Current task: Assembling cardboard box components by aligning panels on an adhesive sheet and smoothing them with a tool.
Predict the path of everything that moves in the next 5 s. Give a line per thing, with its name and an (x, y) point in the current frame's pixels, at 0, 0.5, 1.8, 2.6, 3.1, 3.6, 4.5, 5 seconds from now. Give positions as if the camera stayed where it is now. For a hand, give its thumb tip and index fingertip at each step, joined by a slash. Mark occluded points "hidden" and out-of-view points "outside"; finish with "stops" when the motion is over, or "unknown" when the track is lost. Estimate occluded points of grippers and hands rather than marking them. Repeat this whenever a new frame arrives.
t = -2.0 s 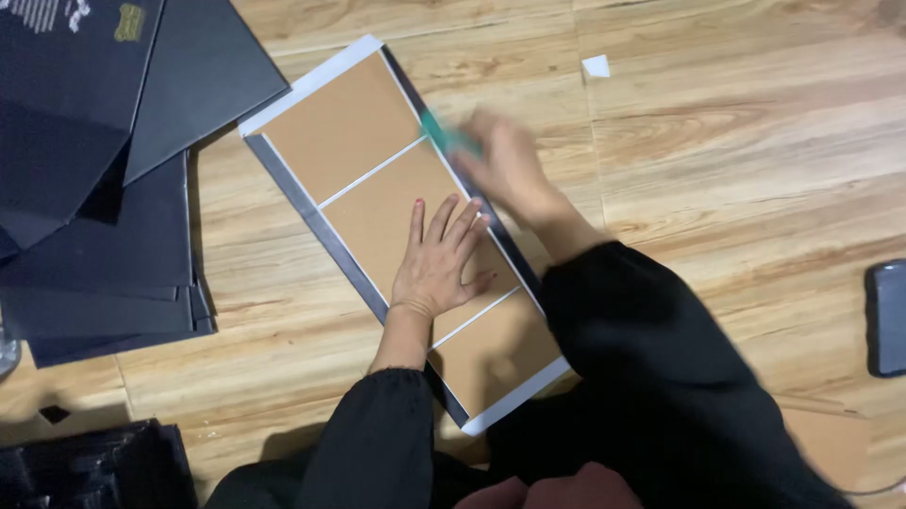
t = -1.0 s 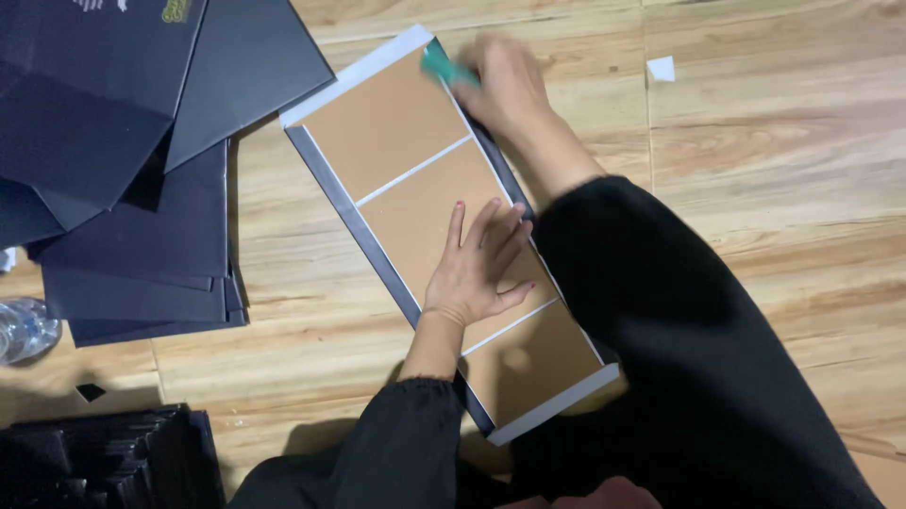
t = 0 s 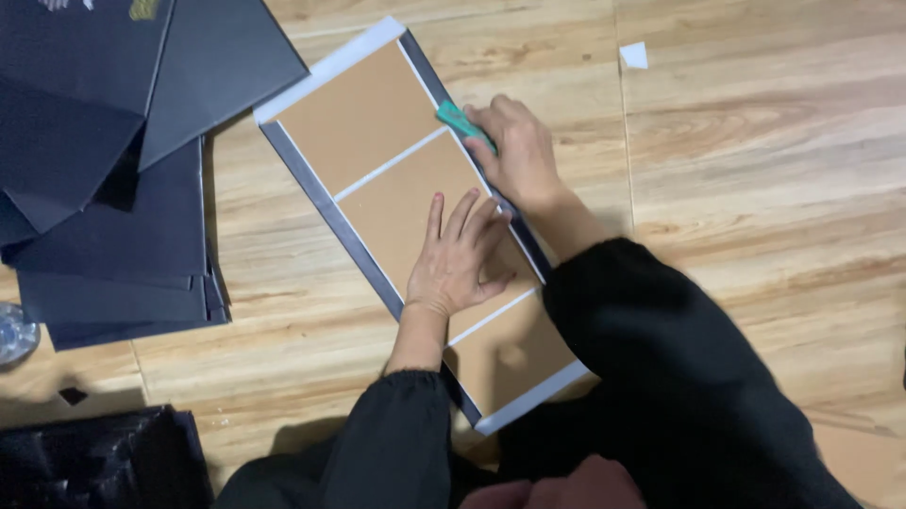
green smoothing tool: (464, 126) (482, 184) (596, 297) (693, 284) (693, 284) (682, 265) (575, 174) (588, 295)
black box cover with brown cardboard panels: (425, 229) (431, 238) (445, 253) (519, 429) (476, 301) (435, 287) (423, 290) (431, 296)
left hand: (510, 281)/(510, 219) (513, 279)/(502, 219) (498, 321)/(549, 261) (540, 311)/(500, 260) (546, 304)/(659, 260) (527, 287)/(587, 245) (523, 287)/(573, 246) (534, 291)/(584, 223)
right hand: (465, 141)/(467, 118) (494, 196)/(491, 178) (621, 350)/(642, 328) (678, 398)/(671, 345) (596, 316)/(617, 267) (686, 287)/(699, 265) (587, 194)/(589, 175) (611, 320)/(607, 306)

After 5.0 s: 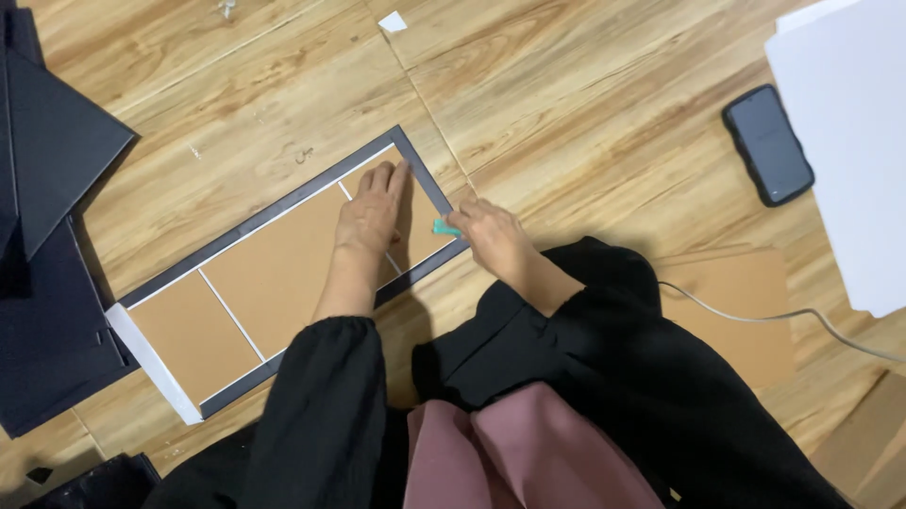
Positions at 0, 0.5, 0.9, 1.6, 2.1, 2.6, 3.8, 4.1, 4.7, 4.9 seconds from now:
green smoothing tool: (447, 228) (417, 150) (430, 193) (560, 183) (560, 183) (560, 183) (560, 183) (517, 156) (445, 207) (471, 256)
black box cover with brown cardboard panels: (297, 271) (299, 271) (300, 269) (334, 279) (255, 218) (228, 267) (304, 269) (305, 269) (298, 275) (301, 278)
left hand: (396, 240)/(403, 166) (394, 241)/(382, 173) (392, 240)/(381, 175) (442, 216)/(461, 211) (221, 142)/(218, 134) outside (422, 264)/(415, 160) (434, 268)/(411, 158) (431, 267)/(397, 165) (433, 267)/(397, 163)
right hand: (464, 237)/(452, 227) (423, 168)/(424, 145) (450, 198)/(445, 181) (522, 180)/(547, 156) (518, 158)/(512, 158) (529, 158)/(488, 199) (442, 223)/(444, 205) (515, 140)/(516, 136) (444, 213)/(446, 201) (472, 253)/(467, 241)

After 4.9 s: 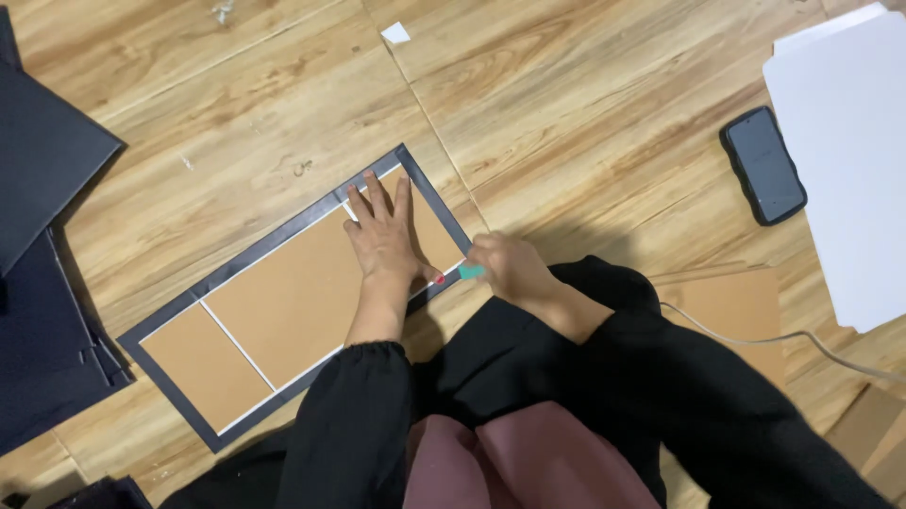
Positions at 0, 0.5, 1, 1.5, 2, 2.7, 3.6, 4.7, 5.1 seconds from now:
green smoothing tool: (473, 270) (469, 246) (399, 170) (494, 276) (510, 221) (505, 233) (420, 188) (364, 144) (453, 303)
black box cover with brown cardboard panels: (302, 296) (307, 293) (310, 299) (312, 320) (312, 292) (318, 319) (353, 222) (346, 235) (348, 234)
left hand: (436, 283)/(401, 177) (440, 283)/(382, 179) (443, 284)/(383, 183) (410, 311)/(317, 232) (257, 394)/(224, 366) (324, 359)/(245, 371) (396, 241)/(363, 200) (381, 248)/(351, 208) (363, 257)/(317, 225)
right hand: (475, 268)/(470, 255) (441, 232)/(437, 205) (404, 178)/(402, 159) (502, 285)/(501, 263) (515, 267)/(525, 226) (506, 263)/(519, 239) (435, 208)/(432, 192) (385, 160)/(383, 147) (469, 311)/(469, 296)

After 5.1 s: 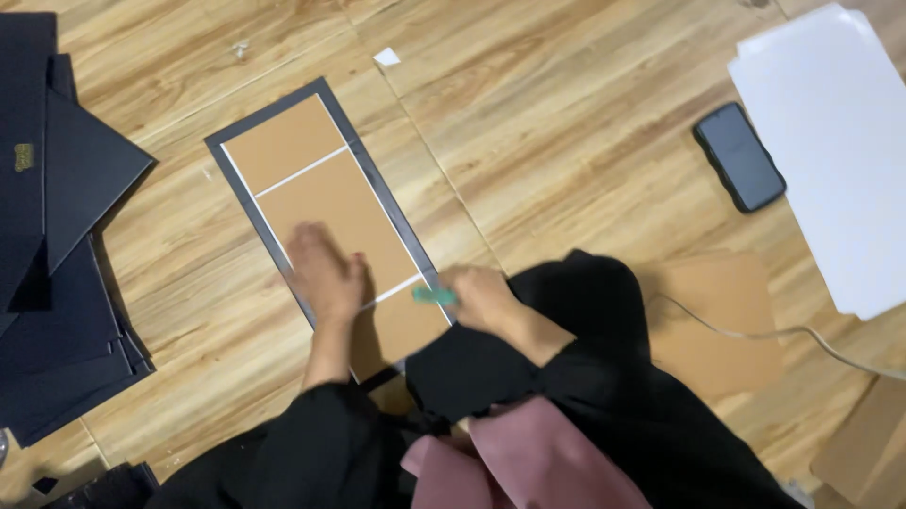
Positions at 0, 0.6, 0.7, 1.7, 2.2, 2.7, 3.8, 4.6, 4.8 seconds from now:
green smoothing tool: (435, 296) (430, 258) (427, 256) (417, 255) (433, 238) (451, 216) (453, 208) stops
black box cover with brown cardboard panels: (337, 233) (336, 239) (337, 234) hidden hidden hidden (314, 209) stops
black printed box cover: (23, 158) (23, 158) (23, 158) (23, 158) (23, 158) (23, 158) (131, 153) (248, 225) (248, 225)
black printed box cover: (92, 170) (92, 170) (92, 170) (92, 170) (92, 170) (92, 170) (92, 170) (92, 170) outside
left hand: (351, 254)/(308, 225) (309, 279)/(296, 282) (326, 265)/(311, 279) unknown
right hand: (448, 301)/(447, 287) (437, 277)/(442, 261) (435, 275)/(439, 259) (429, 268)/(422, 248) (437, 250)/(429, 228) (448, 230)/(450, 209) (437, 212)/(439, 188) stops

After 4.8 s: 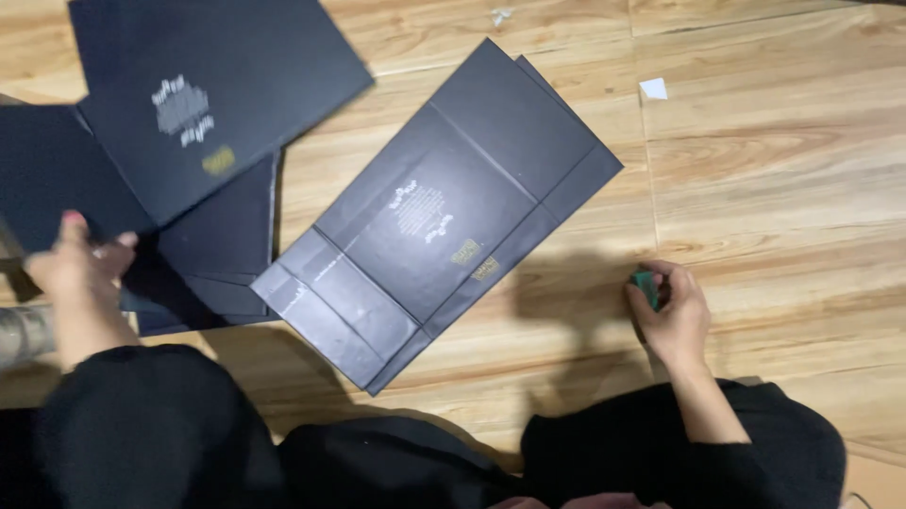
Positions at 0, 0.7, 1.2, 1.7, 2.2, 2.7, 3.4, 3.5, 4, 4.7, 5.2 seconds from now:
green smoothing tool: (646, 288) (639, 288) (650, 308) stops
black printed box cover: (181, 110) (377, 202) (449, 228) (478, 267) (425, 272) (216, 160) (311, 129) (320, 124) (303, 144) hidden hidden
stack of black box covers: (212, 247) (212, 247) (212, 247) (212, 247) (212, 247) (212, 247) (293, 143) (304, 136) (294, 150) (467, 209) (458, 394)
left hand: (68, 213)/(57, 242) (368, 300)/(388, 295) (429, 210)/(381, 182) (473, 276)/(456, 241) (416, 260)/(393, 223) (147, 173)/(89, 203) (261, 198)/(215, 217) (273, 192)/(223, 217) (233, 152)/(196, 196) (370, 286)/(307, 237) (388, 413)/(348, 369)
right hand: (633, 288)/(645, 267) (617, 291)/(638, 263) (497, 293)/(520, 271) (568, 295)/(576, 268) (528, 343)/(551, 308) (514, 332)/(520, 299) (507, 324)/(509, 301) (481, 292)/(491, 261) (370, 261)/(394, 218) (576, 266)/(648, 230) (475, 360)/(509, 261)

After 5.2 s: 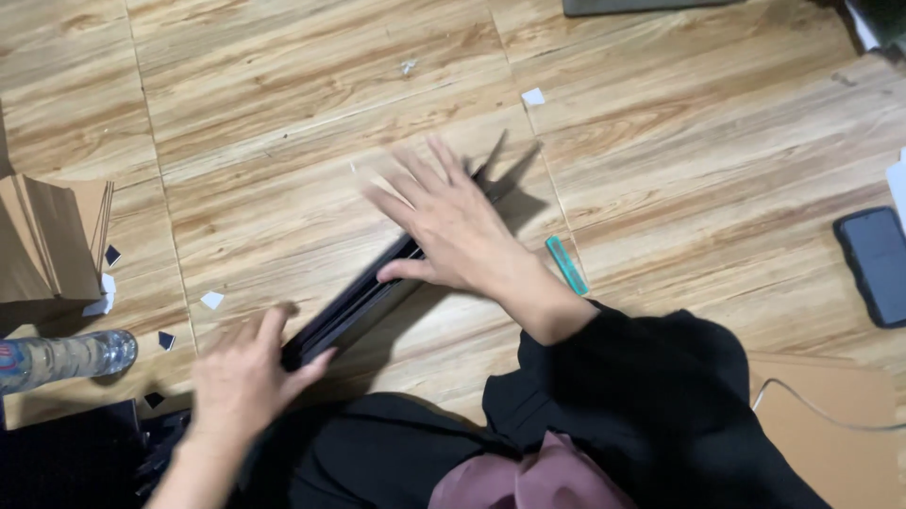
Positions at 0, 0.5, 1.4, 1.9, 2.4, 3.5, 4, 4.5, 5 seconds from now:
stack of black box covers: (361, 297) (346, 289) (315, 335) (297, 293) (181, 209) (171, 201) (174, 215) stops
left hand: (330, 347)/(292, 311) (358, 309)/(320, 269) outside/(122, 430) (175, 425)/(141, 411) (130, 319)/(126, 326) (153, 326)/(130, 362) (343, 371)/(313, 384) (438, 433)/(383, 424) (429, 430)/(382, 425)
right hand: (374, 275)/(372, 190) (497, 158)/(446, 159) (445, 225)/(435, 192) (395, 207)/(401, 163) unknown

